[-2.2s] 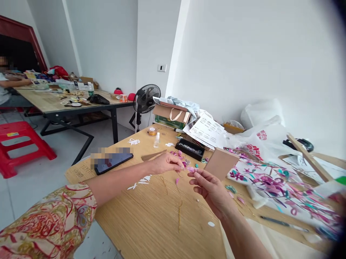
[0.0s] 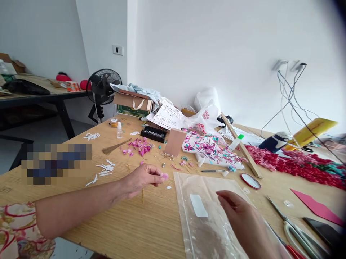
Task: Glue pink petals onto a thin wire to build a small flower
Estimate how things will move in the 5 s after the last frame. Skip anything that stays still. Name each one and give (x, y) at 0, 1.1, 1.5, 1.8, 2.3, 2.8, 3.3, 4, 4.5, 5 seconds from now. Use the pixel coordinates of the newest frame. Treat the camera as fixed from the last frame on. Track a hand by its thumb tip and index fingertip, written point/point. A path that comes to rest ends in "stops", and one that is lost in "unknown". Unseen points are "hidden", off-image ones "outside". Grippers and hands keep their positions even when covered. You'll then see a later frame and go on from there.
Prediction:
pink petal: (164, 176) (153, 160) (159, 162) (158, 175) (162, 180) (161, 178) (168, 173) (174, 178) (176, 179) (177, 183)
white glue tube: (200, 160) (200, 160) (200, 160) (200, 160) (200, 160) (199, 158) (198, 177) (188, 194) stops
thin gold wire: (143, 196) (139, 192) (150, 197) stops
left hand: (167, 178)/(165, 180) (154, 164)/(156, 163) (161, 166)/(162, 166) (161, 177)/(161, 179) (165, 184)/(166, 185) (163, 181)/(164, 181) (171, 176)/(172, 176) (178, 183)/(179, 183) (180, 184)/(180, 186) (181, 188)/(181, 188)
right hand: (217, 196)/(214, 195) (151, 181)/(148, 181) (164, 182)/(159, 184) (178, 176)/(176, 176) (201, 163)/(204, 165) (202, 160)/(202, 163) (198, 181)/(198, 183) (188, 199)/(185, 189) stops

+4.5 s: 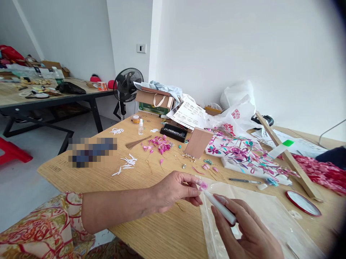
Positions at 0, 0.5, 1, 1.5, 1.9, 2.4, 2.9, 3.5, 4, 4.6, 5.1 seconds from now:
pink petal: (203, 186) (203, 190) (203, 191) (203, 191) (204, 190) (204, 192) (204, 192) (203, 191) (204, 192) (204, 194) (204, 196)
white glue tube: (221, 207) (219, 206) (222, 207) (218, 209) (216, 214) (216, 213) (217, 213) (224, 215) (222, 216) (224, 218) (228, 218)
left hand: (210, 192)/(208, 194) (210, 197)/(209, 196) (209, 199)/(209, 197) (209, 198)/(209, 198) (208, 198)/(210, 194) (207, 199)/(210, 196) (209, 200)/(211, 198) (207, 199)/(210, 196) (209, 199)/(206, 201) (208, 201)/(206, 201) (207, 203)/(207, 203)
right hand: (216, 210)/(214, 198) (217, 210)/(212, 198) (219, 210)/(214, 201) (213, 211)/(212, 202) (211, 214)/(208, 204) (213, 213)/(209, 204) (213, 212)/(211, 204) (220, 213)/(218, 207) (217, 214)/(215, 208) (220, 217)/(215, 208) (224, 217)/(220, 210)

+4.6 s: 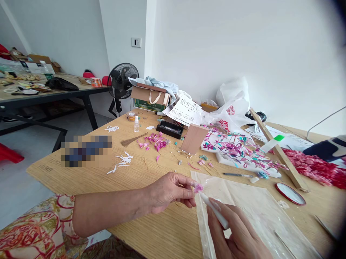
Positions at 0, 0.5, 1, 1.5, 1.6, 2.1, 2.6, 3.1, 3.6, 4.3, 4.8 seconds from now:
white glue tube: (216, 212) (219, 212) (219, 210) (219, 211) (219, 212) (218, 212) (212, 215) (222, 214) (221, 215) (222, 216) (215, 220)

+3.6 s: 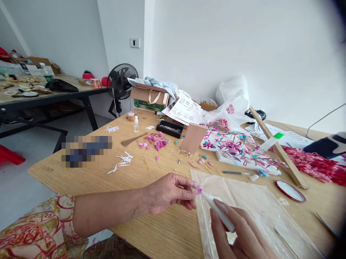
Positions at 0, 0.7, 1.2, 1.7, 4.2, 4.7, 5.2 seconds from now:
pink petal: (198, 190) (199, 192) (200, 189) (200, 191) (195, 184) (178, 176) (171, 176)
white glue tube: (220, 212) (221, 213) (215, 217) (216, 215) hidden (239, 177) (229, 159)
left hand: (201, 197)/(202, 195) (201, 198)/(202, 197) (200, 197)/(200, 196) (201, 200)/(203, 198) (195, 191)/(197, 189) (178, 182)/(182, 183) (173, 176)/(175, 183)

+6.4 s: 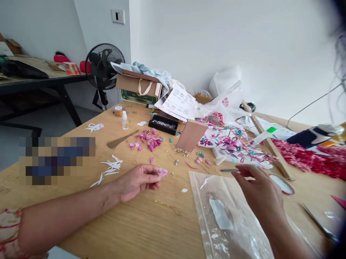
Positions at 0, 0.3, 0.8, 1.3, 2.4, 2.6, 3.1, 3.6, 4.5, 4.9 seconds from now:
pink petal: (163, 172) (160, 166) (162, 167) (187, 175) (195, 187) (199, 194) (203, 195) (206, 200) (202, 202) (203, 209)
thin gold wire: (168, 206) (168, 206) (175, 204) (185, 203) (217, 198) (214, 199) (208, 207) (210, 195) (207, 201) (208, 202)
left hand: (163, 179)/(166, 176) (160, 173)/(163, 169) (162, 173)/(166, 168) (190, 183)/(192, 176) (196, 191)/(200, 190) (199, 197)/(203, 198) (206, 201)/(209, 198) (209, 204)/(212, 205) (209, 212)/(207, 205) (207, 221)/(209, 218)
right hand: (234, 172)/(235, 168) (181, 206)/(175, 207) (176, 203)/(173, 209) (187, 196)/(185, 203) (230, 203)/(232, 205) (222, 214)/(221, 207) (219, 231)/(203, 211) (214, 227)/(199, 207) (210, 233)/(196, 216) (215, 206)/(206, 214)

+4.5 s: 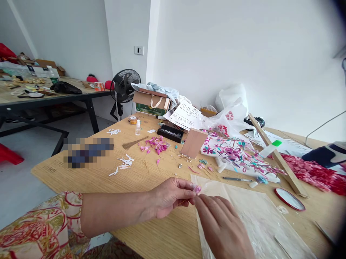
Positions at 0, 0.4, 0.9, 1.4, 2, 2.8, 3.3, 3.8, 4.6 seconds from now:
pink petal: (197, 189) (197, 195) (198, 196) (198, 195) (197, 199) (198, 199) (196, 200) (197, 204) (197, 205)
left hand: (201, 194)/(201, 194) (199, 200)/(202, 202) (199, 201)/(204, 202) (198, 200)/(205, 200) (201, 203)/(203, 203) (196, 204)/(199, 203) (194, 203)/(195, 203) (195, 208)/(196, 208) (193, 208)/(196, 208)
right hand: (202, 212)/(192, 201) (207, 193)/(200, 201) (205, 195)/(199, 198) (203, 195)/(202, 206) (203, 200)/(200, 203) (204, 202)/(201, 206) (203, 202)/(197, 202) (203, 203)/(200, 211) (202, 204)/(200, 211)

